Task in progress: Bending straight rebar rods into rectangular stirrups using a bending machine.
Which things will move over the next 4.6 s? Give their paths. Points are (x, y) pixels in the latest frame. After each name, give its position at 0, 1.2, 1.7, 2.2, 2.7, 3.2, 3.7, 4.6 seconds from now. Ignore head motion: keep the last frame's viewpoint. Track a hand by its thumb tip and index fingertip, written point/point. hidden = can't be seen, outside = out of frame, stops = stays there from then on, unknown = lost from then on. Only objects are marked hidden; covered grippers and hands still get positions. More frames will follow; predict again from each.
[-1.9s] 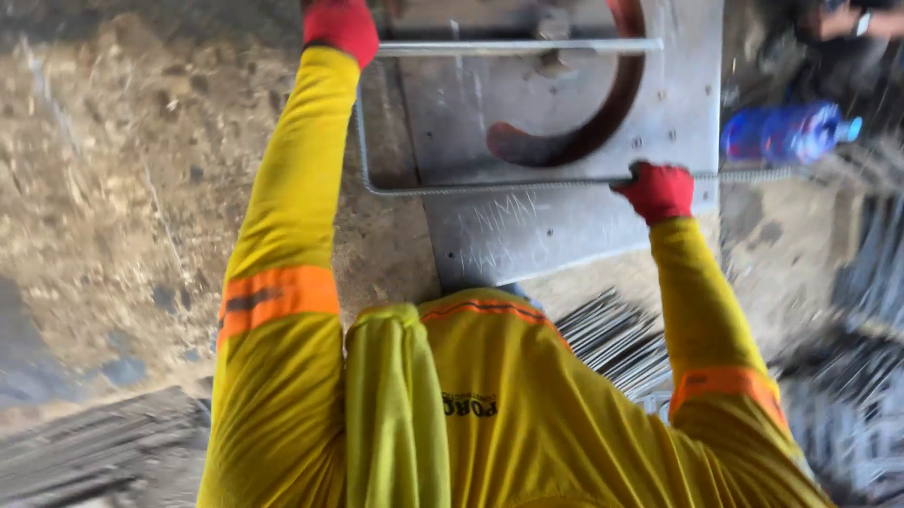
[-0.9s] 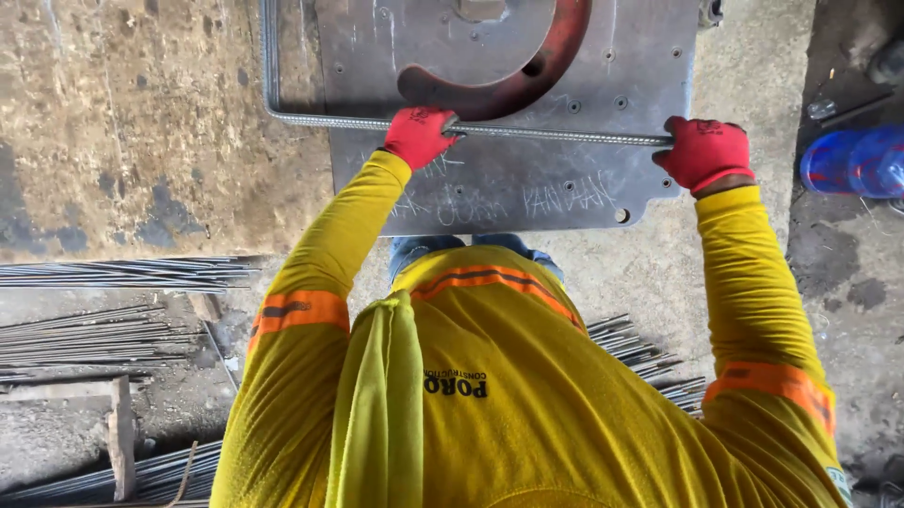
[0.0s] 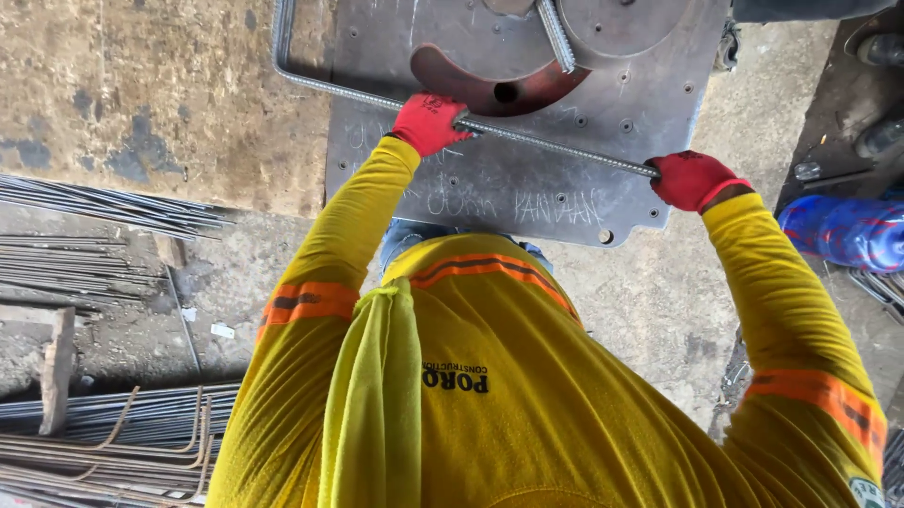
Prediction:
bundle of bent steel rebar rods: (473, 124) (455, 119) (451, 120) (450, 117) (461, 113) (439, 125) (433, 38) (423, 30)
left hand: (469, 135)/(459, 120) (418, 119)/(404, 101) (414, 122)/(397, 102) (412, 121)/(396, 99) (427, 122)/(408, 106) (415, 129)/(405, 98) outside (291, 89)/(306, 93)
right hand: (651, 179)/(654, 181) (661, 174)/(666, 167) (667, 175)/(673, 173) (675, 171)/(682, 175) (683, 157)/(682, 155) (684, 179)/(676, 166) (673, 224)/(659, 196) (723, 25)/(744, 8)

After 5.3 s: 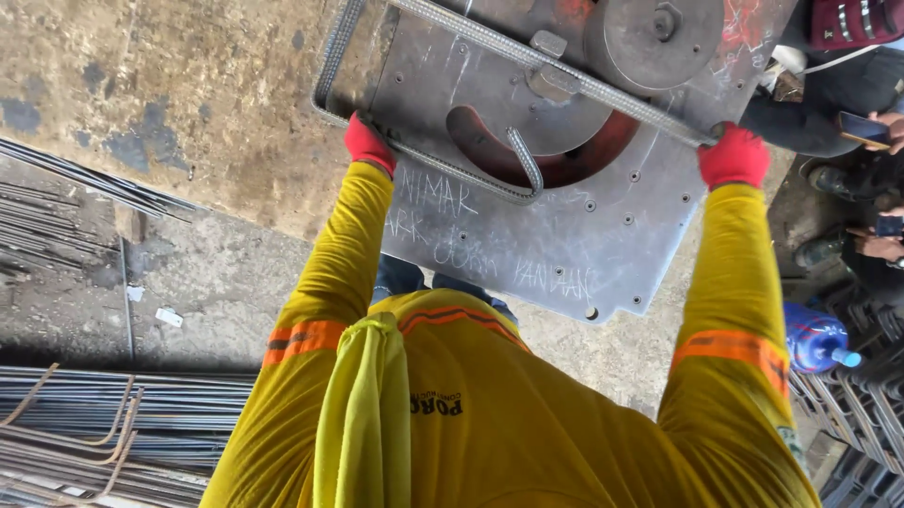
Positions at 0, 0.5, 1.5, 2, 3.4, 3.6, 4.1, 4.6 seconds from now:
bundle of bent steel rebar rods: (480, 92) (477, 101) (479, 73) (474, 62) (473, 44) (475, 59) (464, 86) (463, 85)
left hand: (369, 116)/(364, 123) (366, 125)/(372, 144) (354, 41)/(363, 52) (352, 37)/(355, 47) (350, 32)/(350, 25) (349, 19)/(358, 31) (345, 33)/(340, 24) (385, 96)/(364, 26)
right hand: (705, 144)/(716, 128) (514, 190)/(514, 174) (428, 135)/(427, 140) (414, 134)/(427, 138) (451, 144)/(452, 135) (426, 143)/(433, 142) (488, 150)/(483, 155) (495, 163)/(488, 163)

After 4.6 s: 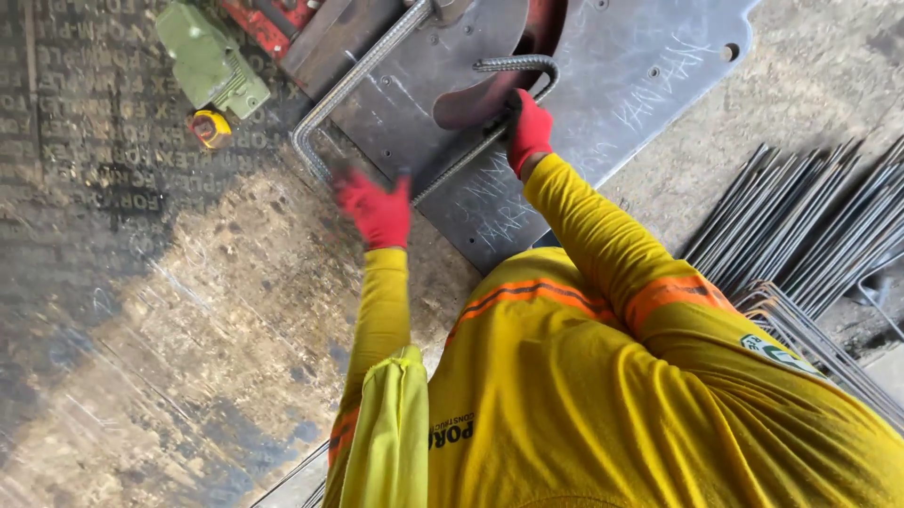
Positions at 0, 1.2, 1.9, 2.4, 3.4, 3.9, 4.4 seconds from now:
bundle of bent steel rebar rods: (424, 92) (434, 107) (435, 106) (445, 101) stops
left hand: (405, 170)/(345, 158) (530, 128)/(524, 131) (508, 159)/(495, 123) (575, 207)/(581, 180) (564, 208)/(573, 185) (576, 205)/(583, 185) (570, 203)/(578, 183)
right hand: (515, 91)/(510, 99) (596, 136)/(604, 145) (596, 138)/(618, 108) (636, 212)/(638, 213) unknown

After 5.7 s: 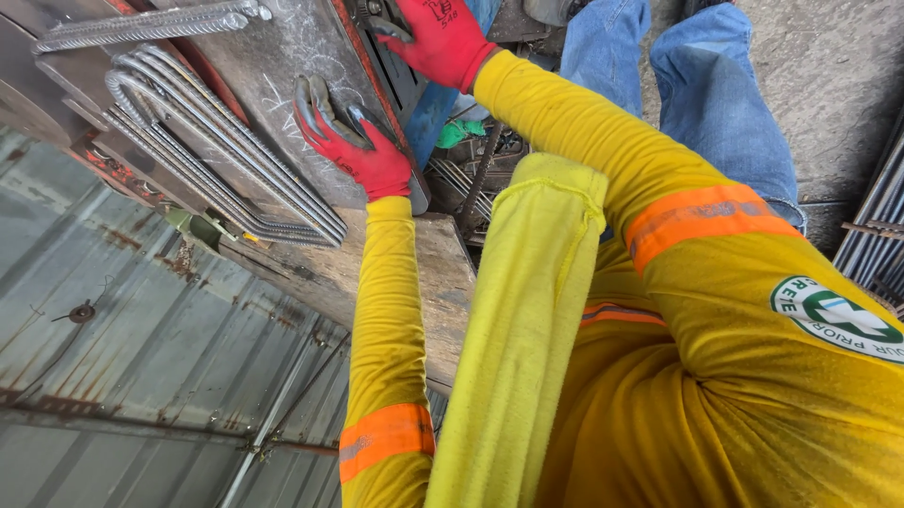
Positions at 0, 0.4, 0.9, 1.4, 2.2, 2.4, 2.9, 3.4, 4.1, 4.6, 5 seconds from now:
bundle of bent steel rebar rods: (205, 127) (205, 127) (205, 127) (205, 127) (215, 140) (211, 162) (176, 197) (198, 151) (175, 123) (194, 172) (200, 164)
left hand: (349, 117)/(311, 95) (355, 113)/(318, 89) (362, 114)/(313, 91) (283, 218)/(247, 224) (187, 158)/(185, 163) (194, 181)/(189, 173) (219, 262)/(240, 233) (271, 200)/(282, 180) (246, 218)/(263, 190) (249, 256)/(264, 229) (254, 242)/(273, 219)

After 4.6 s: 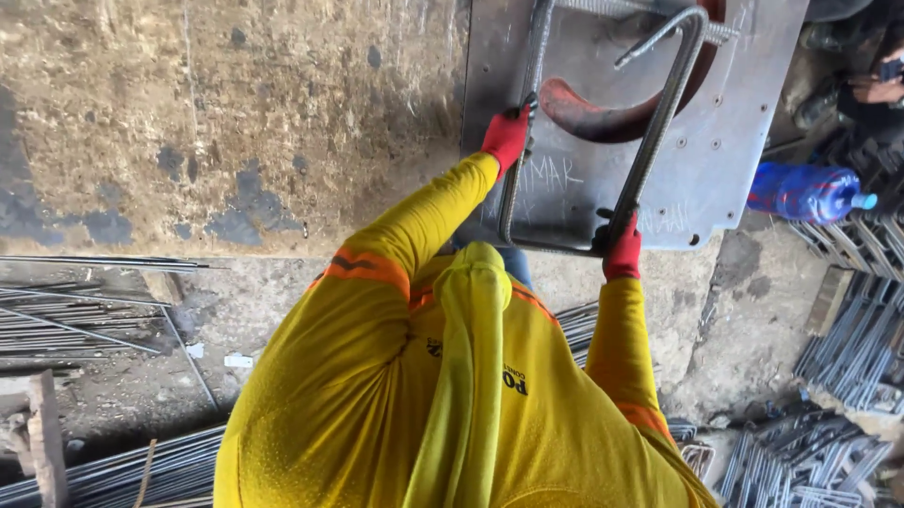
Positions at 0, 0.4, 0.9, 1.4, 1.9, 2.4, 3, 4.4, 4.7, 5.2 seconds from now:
bundle of bent steel rebar rods: (600, 113) (597, 119) (594, 127) (598, 126) (599, 132) (613, 134) (625, 128) (616, 125) (630, 129) (678, 189)
left hand: (541, 109)/(540, 129) (537, 109)/(534, 132) (538, 173)/(526, 186) (546, 179)/(529, 184) (542, 180)/(530, 188) (549, 180)/(537, 190) (557, 181)/(549, 194) (553, 181)/(544, 190) (574, 188)/(565, 192) (629, 223)/(623, 240)
right hand: (630, 208)/(602, 212) (631, 209)/(600, 214) (642, 206)/(612, 217) (640, 204)/(609, 224) (647, 207)/(612, 228) (654, 213)/(620, 230) (670, 210)/(632, 217) (666, 209)/(632, 211) (689, 210)/(669, 210) (729, 286)/(742, 262)

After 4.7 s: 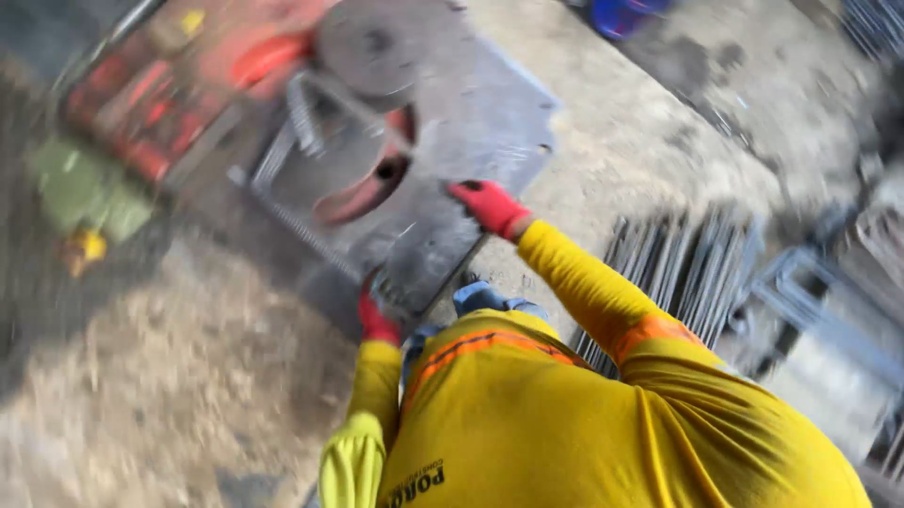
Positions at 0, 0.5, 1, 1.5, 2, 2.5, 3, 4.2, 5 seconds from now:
bundle of bent steel rebar rods: (360, 190) (422, 187) (564, 150) (624, 11) outside outside outside outside outside
left hand: (375, 261)/(390, 259) (443, 228)/(455, 241) (573, 146)/(581, 158) (603, 32)/(608, 43) outside outside outside outside outside
right hand: (445, 186)/(452, 190) (528, 195)/(516, 170) (686, 120)/(672, 102) outside outside outside outside outside outside

